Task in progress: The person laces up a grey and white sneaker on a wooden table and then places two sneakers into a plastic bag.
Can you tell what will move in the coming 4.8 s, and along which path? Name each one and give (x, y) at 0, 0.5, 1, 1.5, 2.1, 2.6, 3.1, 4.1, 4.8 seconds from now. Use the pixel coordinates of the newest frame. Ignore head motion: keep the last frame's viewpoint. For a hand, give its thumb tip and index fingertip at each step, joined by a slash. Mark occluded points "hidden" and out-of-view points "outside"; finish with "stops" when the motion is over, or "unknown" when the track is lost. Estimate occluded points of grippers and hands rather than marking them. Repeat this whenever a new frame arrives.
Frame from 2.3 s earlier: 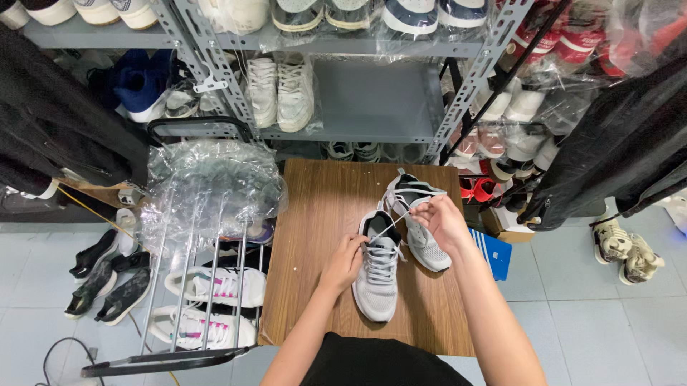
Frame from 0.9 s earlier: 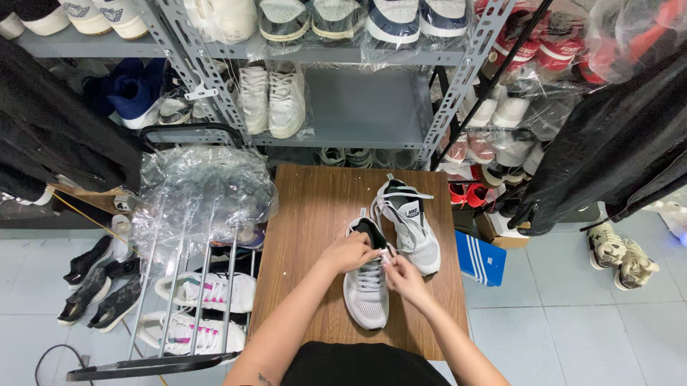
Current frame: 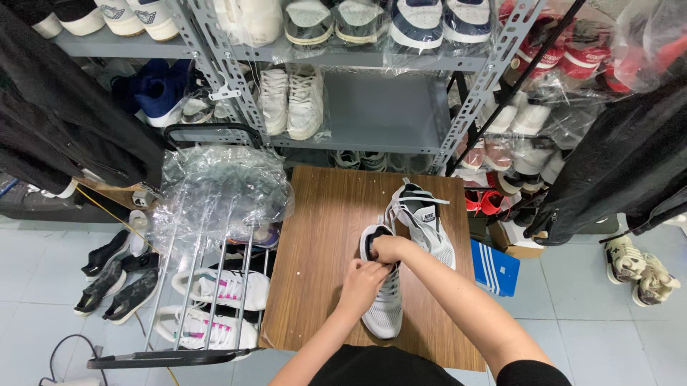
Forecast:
grey and white sneaker: (380, 284) (375, 285) (374, 283) (382, 273) (343, 254) (319, 246) (308, 226) stops
grey and white sneaker: (425, 225) (425, 225) (425, 225) (425, 225) (425, 225) (425, 225) (423, 236) (375, 258) (378, 260)
light grey shoelace: (416, 199) (416, 199) (416, 199) (416, 199) (416, 199) (416, 199) (416, 199) (363, 207) (353, 222)
left hand: (385, 278)/(388, 271) (380, 272)/(380, 264) (376, 260)/(378, 248) (365, 237)/(365, 236) (344, 266)/(319, 252) (319, 272)/(310, 261) (303, 244)/(289, 240) (367, 260)/(367, 250) (308, 243)/(308, 233)
right hand: (379, 262)/(378, 258) (383, 261)/(385, 262) (384, 248)/(389, 257) (393, 257)/(407, 233) (356, 292)/(365, 266) (358, 289)/(371, 269) (441, 273)/(446, 274) (394, 301)/(402, 323) (427, 229)/(427, 233)

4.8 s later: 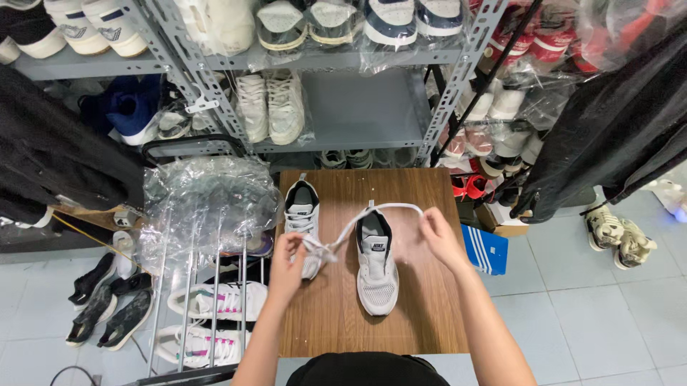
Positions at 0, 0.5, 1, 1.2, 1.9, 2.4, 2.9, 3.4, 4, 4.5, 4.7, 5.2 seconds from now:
light grey shoelace: (352, 225) (394, 276) (393, 272) (370, 267) (349, 273) (365, 271) (357, 278) (331, 278) (332, 275) (331, 278) (330, 277) (366, 282)
left hand: (304, 248)/(303, 237) (349, 269)/(364, 250) (349, 273)/(345, 274) (265, 258)/(262, 258) (412, 289)/(410, 274) (345, 279)/(345, 270) (329, 290)/(325, 276) (381, 270)/(378, 261) (381, 272)/(384, 266) (383, 270)/(383, 264) (379, 266)/(375, 261) (349, 233)/(352, 227)
right hand: (420, 219)/(420, 223) (401, 288)/(397, 283) (426, 282)/(422, 263) (472, 270)/(466, 255) (426, 263)/(422, 266) (418, 277)/(417, 272) (407, 271)/(406, 267) (401, 271)/(401, 264) (396, 273)/(399, 264) (395, 274)/(384, 257) (389, 265)/(386, 257) (385, 283)/(394, 261)

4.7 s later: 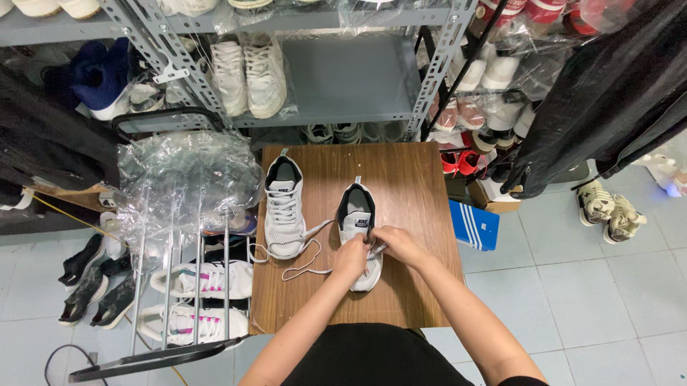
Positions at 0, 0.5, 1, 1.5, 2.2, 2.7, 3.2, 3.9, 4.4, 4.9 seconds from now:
light grey shoelace: (312, 257) (344, 259) (335, 236) (387, 226) (362, 248) (354, 242) (370, 247) (366, 240) (360, 257) (361, 258)
left hand: (367, 246)/(364, 241) (336, 213)/(340, 207) (382, 274)/(364, 240) (382, 279)/(372, 250) (346, 258)/(340, 269) (315, 254)/(303, 253) (325, 251)/(324, 246) (338, 251)/(340, 239) (345, 253)/(342, 245) (345, 255)/(339, 246)
right hand: (377, 245)/(374, 238) (372, 263)/(382, 242) (371, 224)/(374, 238) (482, 91)/(455, 103) (369, 273)/(367, 256) (433, 235)/(424, 252) (434, 241)/(433, 256) (364, 242)/(366, 240) (363, 272)/(367, 270) (362, 254)/(357, 246)

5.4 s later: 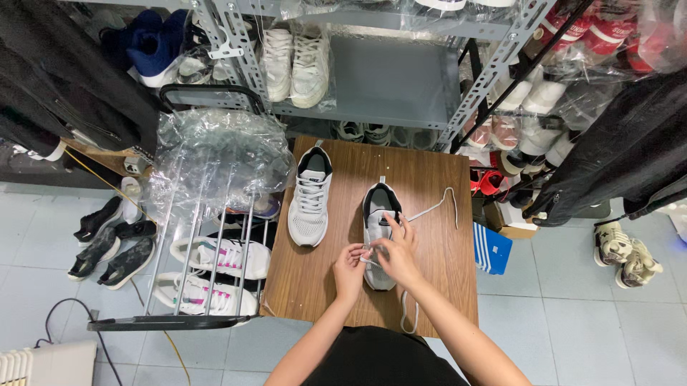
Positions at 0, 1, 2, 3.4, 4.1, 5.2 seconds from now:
light grey shoelace: (374, 261) (374, 256) (419, 220) (398, 230) (410, 249) (408, 256)
left hand: (368, 254)/(362, 246) (374, 252)/(364, 245) (419, 222)/(407, 185) (392, 212)/(404, 210) (411, 240)/(420, 243) (412, 252)/(417, 246)
right hand: (378, 253)/(376, 248) (378, 254)/(380, 252) (436, 183)/(433, 178) (403, 260)/(400, 254) (446, 227)/(442, 210) (425, 242)/(427, 232)

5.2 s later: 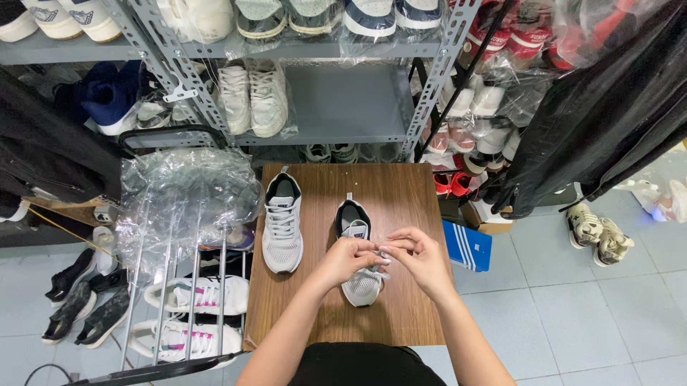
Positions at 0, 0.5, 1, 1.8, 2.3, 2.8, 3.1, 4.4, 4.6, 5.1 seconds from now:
grey and white sneaker: (357, 252) (357, 252) (357, 252) (387, 256) (395, 280) (374, 254) stops
light grey shoelace: (377, 264) (376, 264) (373, 265) (315, 221) (299, 217) (358, 173) (390, 174) (372, 262) (374, 263) (385, 260)
left hand: (380, 259)/(385, 253) (380, 261)/(383, 258) (374, 256)/(377, 254) (217, 165)/(222, 169) (175, 131)/(181, 136) (339, 118)/(339, 115) (364, 143)/(364, 140) (361, 259)/(359, 253) (368, 259)/(366, 253) (373, 244)/(378, 262)
right hand: (390, 248)/(391, 238) (385, 249)/(387, 241) (387, 247)/(386, 238) (420, 282)/(419, 278) (434, 305)/(430, 300) (385, 293)/(399, 292) (370, 272)/(378, 257) (385, 268)/(390, 259) (384, 268)/(391, 265) (418, 253)/(433, 263)

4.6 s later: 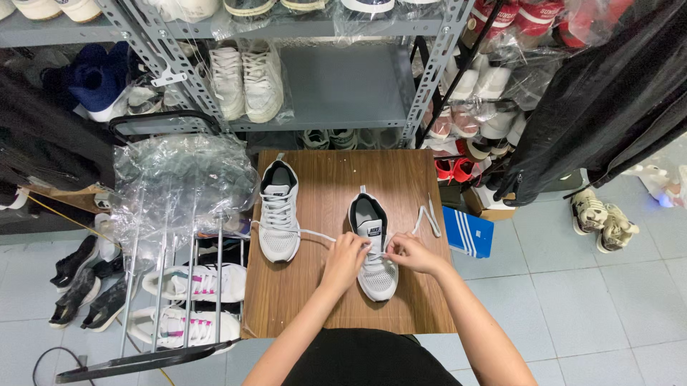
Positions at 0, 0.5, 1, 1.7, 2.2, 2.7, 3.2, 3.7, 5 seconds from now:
light grey shoelace: (375, 254) (385, 251) (373, 250) (362, 259) (347, 257) (370, 257) (335, 262) (370, 255) (287, 224)
left hand: (369, 250)/(367, 244) (374, 235)/(379, 254) (336, 240)/(340, 252) (316, 269)/(318, 274) (298, 261)/(297, 268) (372, 252)/(374, 246) (379, 259)/(382, 252) (363, 242)/(367, 245) (128, 173)/(125, 177)
right hand: (385, 259)/(392, 256) (420, 245)/(435, 256) (416, 257)/(427, 259) (410, 256)/(413, 251) (394, 254)/(396, 250) (394, 255)/(395, 251) (392, 255)/(397, 244) (396, 256)/(392, 246) (373, 254)/(376, 252)

